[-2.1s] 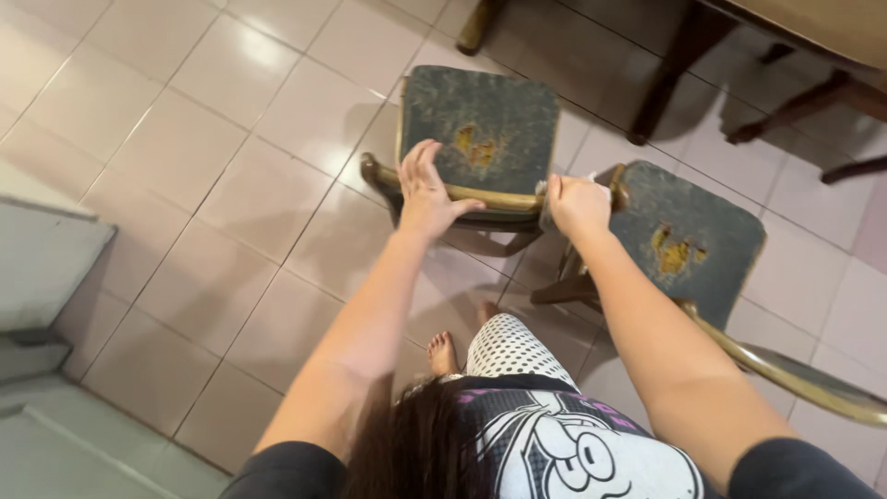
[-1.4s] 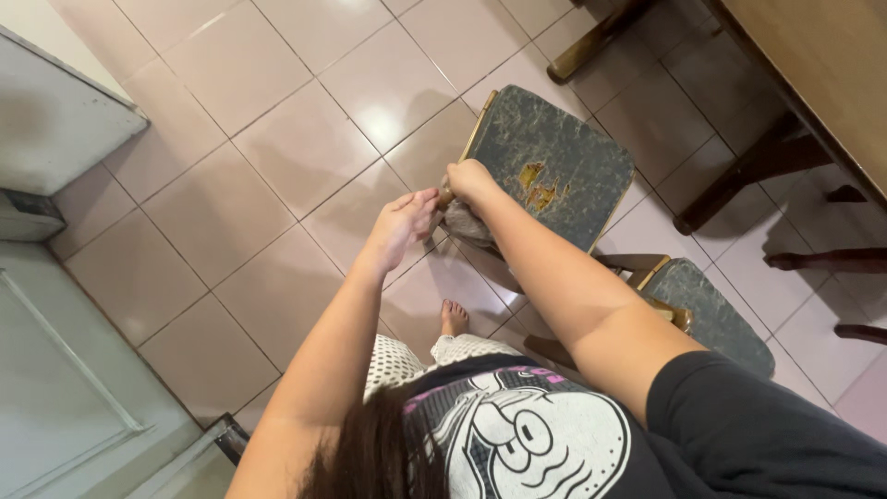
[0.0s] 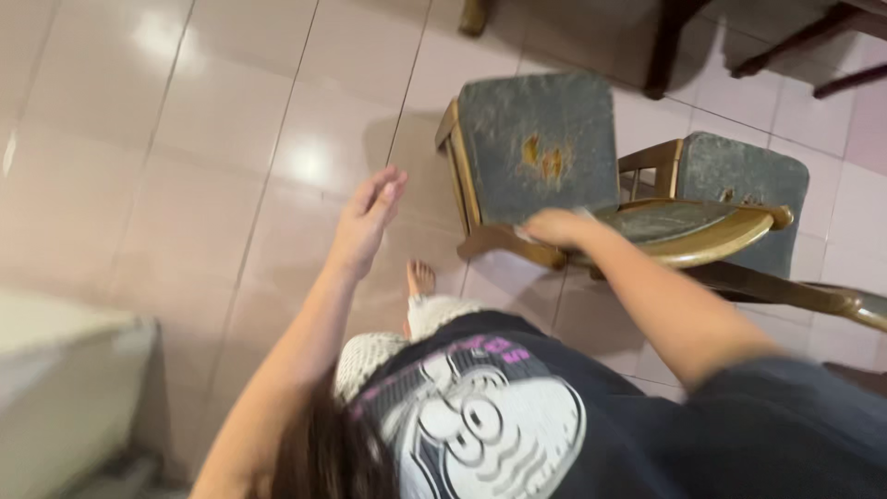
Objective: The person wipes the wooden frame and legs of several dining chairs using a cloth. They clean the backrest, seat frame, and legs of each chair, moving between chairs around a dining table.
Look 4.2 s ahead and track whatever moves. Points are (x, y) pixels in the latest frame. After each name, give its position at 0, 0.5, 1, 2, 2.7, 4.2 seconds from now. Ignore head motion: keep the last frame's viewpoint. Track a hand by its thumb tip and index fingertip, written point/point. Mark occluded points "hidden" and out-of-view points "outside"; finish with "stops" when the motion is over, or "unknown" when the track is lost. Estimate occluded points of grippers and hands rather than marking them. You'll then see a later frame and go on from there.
grey cleaning cloth: (527, 233) (664, 246) (570, 265) (492, 252) (468, 243) (535, 242)
wooden chair with torn green seat: (554, 180) (554, 180) (554, 180) (485, 223) (489, 185) (480, 170)
left hand: (391, 187)/(395, 170) (497, 210)/(509, 201) (533, 240)/(551, 240) (552, 240)/(562, 243) (470, 209)/(488, 217) (460, 191)/(482, 211)
right hand: (523, 233)/(521, 232) (656, 259)/(665, 247) (569, 283)/(585, 279) (489, 252)/(507, 251) (458, 226)/(467, 215) (508, 231)/(525, 234)

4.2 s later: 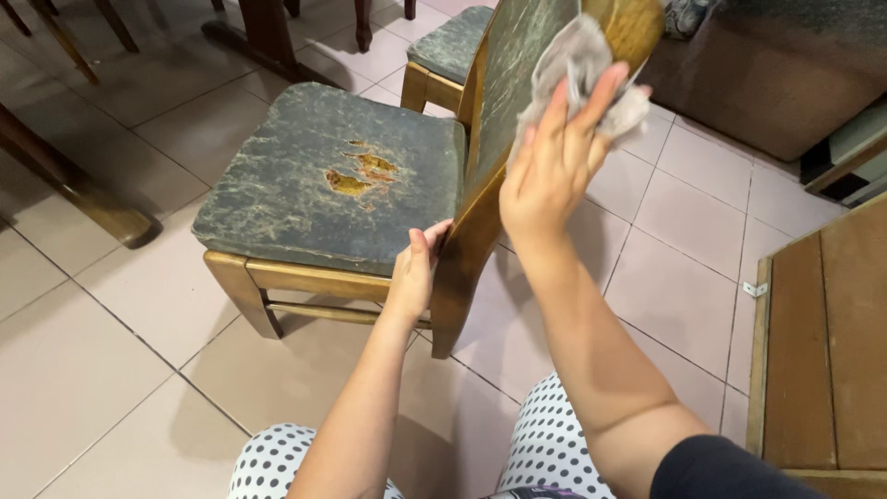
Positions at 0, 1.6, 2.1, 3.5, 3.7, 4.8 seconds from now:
grey cleaning cloth: (582, 80) (482, 272) (547, 148) (499, 205) (507, 295) (504, 286)
wooden chair with torn green seat: (388, 187) (420, 210) (420, 221) (420, 221) (420, 221) (452, 219)
left hand: (412, 228)/(452, 221) (458, 233)/(468, 224) (427, 236)/(459, 232) (361, 244)/(400, 214) (433, 253)/(453, 233) (496, 265)/(457, 242)
right hand: (531, 143)/(557, 100) (475, 282)/(482, 269) (542, 177)/(567, 146) (491, 242)/(493, 239) (515, 289)/(525, 267) (495, 286)/(504, 270)

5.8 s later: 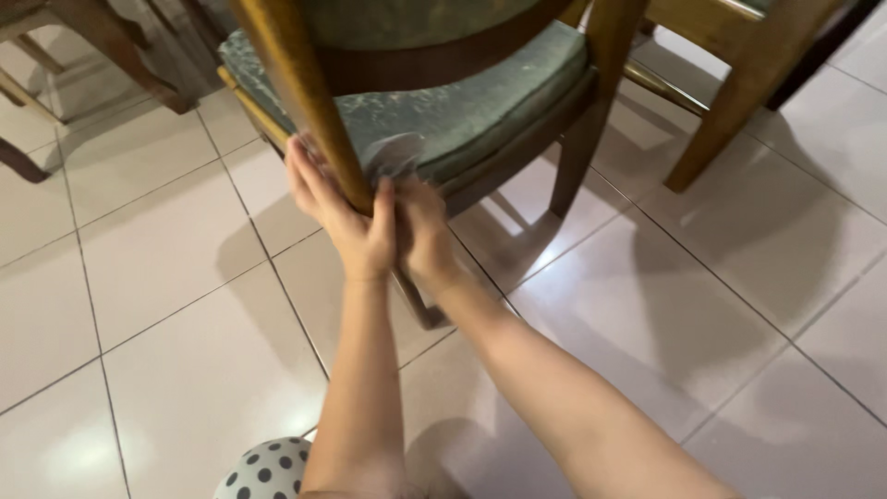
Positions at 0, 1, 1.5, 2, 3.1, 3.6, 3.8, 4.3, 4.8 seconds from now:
grey cleaning cloth: (395, 159) (440, 157) (557, 69) (403, 231) (432, 313) (418, 295) (424, 303) (436, 320) (438, 297)
wooden chair with torn green seat: (409, 90) (376, 80) (377, 84) (421, 128) (437, 133) (455, 135) (455, 131) (471, 136) (505, 120)
left hand: (387, 188)/(293, 146) (334, 165)/(271, 150) (367, 176)/(311, 163) (314, 170)/(310, 150) (401, 184)/(342, 129) (323, 136)/(354, 143) (330, 138)/(355, 134) (404, 175)/(366, 148) (576, 209)/(529, 169)
right hand: (401, 206)/(404, 194) (448, 176)/(440, 161) (564, 81)/(558, 68) (416, 225)/(418, 188) (443, 319)/(438, 297) (368, 304)/(370, 276) (365, 314)/(359, 281) (388, 312)/(386, 284) (416, 295)/(418, 265)

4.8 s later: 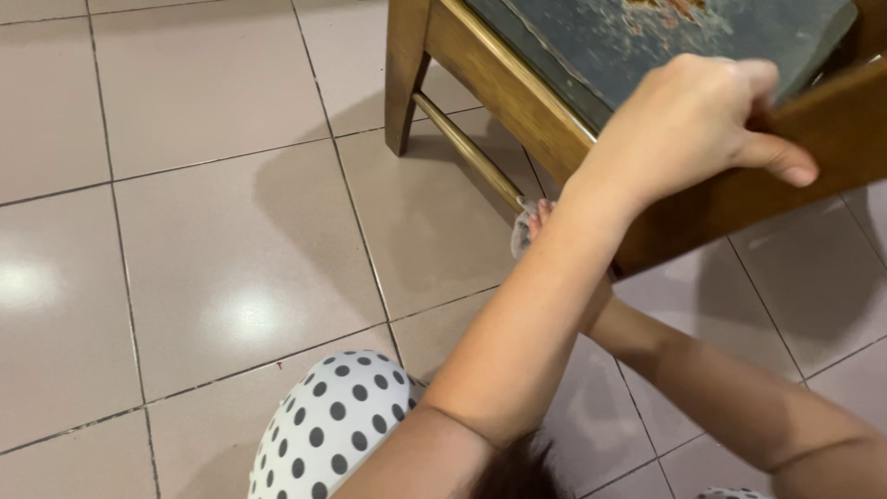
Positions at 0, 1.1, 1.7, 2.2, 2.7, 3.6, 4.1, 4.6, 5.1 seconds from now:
grey cleaning cloth: (525, 229) (546, 184) (685, 176) (597, 129) (574, 81) (580, 141) (555, 131) (618, 155) (581, 152)
wooden chair with torn green seat: (665, 55) (706, 45) (706, 45) (722, 41) (739, 39) (761, 34) (742, 48) (719, 42) (740, 27)
left hand: (811, 173)/(754, 111) (476, 119)/(493, 140) (652, 183)/(625, 151) (604, 132)/(583, 101) (565, 81)/(575, 57) (574, 137)/(570, 125) (558, 116)/(567, 110) (628, 148)/(621, 137) (576, 139)/(574, 135)
right hand: (503, 219)/(513, 189) (540, 176)/(553, 166) outside (886, 158)/outside outside outside outside outside outside

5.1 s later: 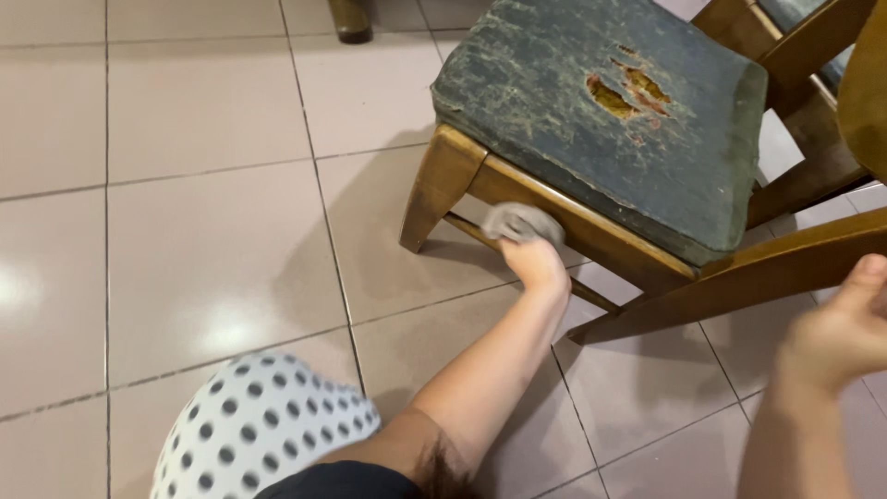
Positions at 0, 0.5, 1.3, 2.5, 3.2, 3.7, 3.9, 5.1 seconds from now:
grey cleaning cloth: (521, 225) (458, 148) (453, 155) (444, 139) (433, 218) (422, 155) (390, 165) (404, 196)
wooden chair with torn green seat: (638, 136) (632, 153) (618, 137) (607, 136) (609, 124) (603, 127) (598, 128) (584, 131)
left hand: (516, 214)/(515, 209) (440, 143)/(409, 112) (438, 143)/(423, 120) (422, 148)/(398, 123) (400, 192)/(387, 182) (399, 115)/(409, 103) (390, 126)/(410, 129) (414, 173)/(424, 167)
right hand: (855, 270)/(867, 270) (576, 275)/(568, 252) (515, 218)/(514, 179) (508, 215)/(506, 181) (508, 203)/(504, 175) (506, 208)/(499, 181) (502, 205)/(494, 179) (498, 201)/(487, 184)

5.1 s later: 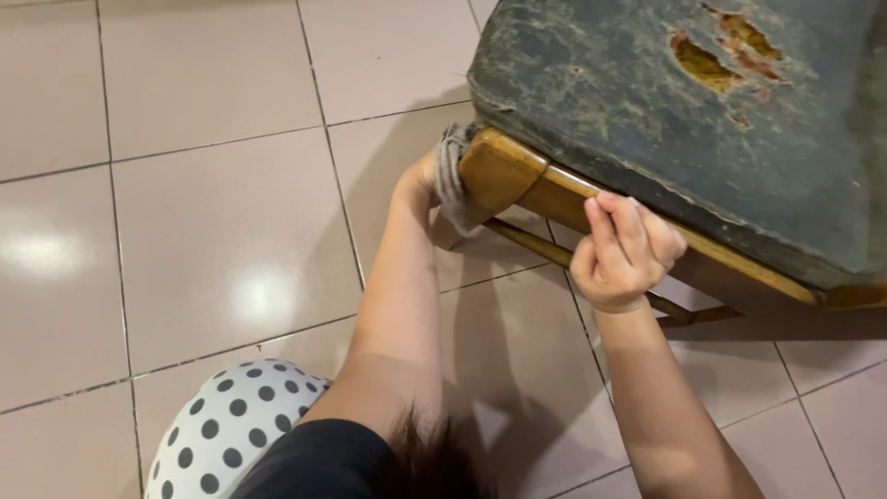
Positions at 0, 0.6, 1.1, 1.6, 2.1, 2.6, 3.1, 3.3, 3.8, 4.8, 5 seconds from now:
grey cleaning cloth: (455, 177) (491, 252) (546, 260) (592, 282) (570, 200) (563, 213) (570, 227) (539, 175) (751, 296) outside outside
wooden chair with torn green seat: (721, 118) (714, 128) (763, 149) (744, 137) (764, 144) (751, 143) (753, 140) (756, 133) (791, 152) outside outside
left hand: (468, 150)/(479, 140) (495, 250)/(493, 254) (478, 152)/(498, 180) (455, 149)/(489, 162) (482, 167)/(499, 168) (472, 166)/(489, 167) (468, 167)/(483, 175) (483, 168)/(480, 167) (629, 171)/(591, 115) (677, 140)/(638, 78) outside
right hand: (599, 222)/(589, 201) (529, 278)/(536, 258) (509, 255)/(521, 233) (580, 282)/(579, 266) (523, 223)/(515, 208) (511, 225)/(508, 220) (521, 241)/(515, 234) (470, 205)/(461, 177) (718, 296)/(728, 282) outside outside

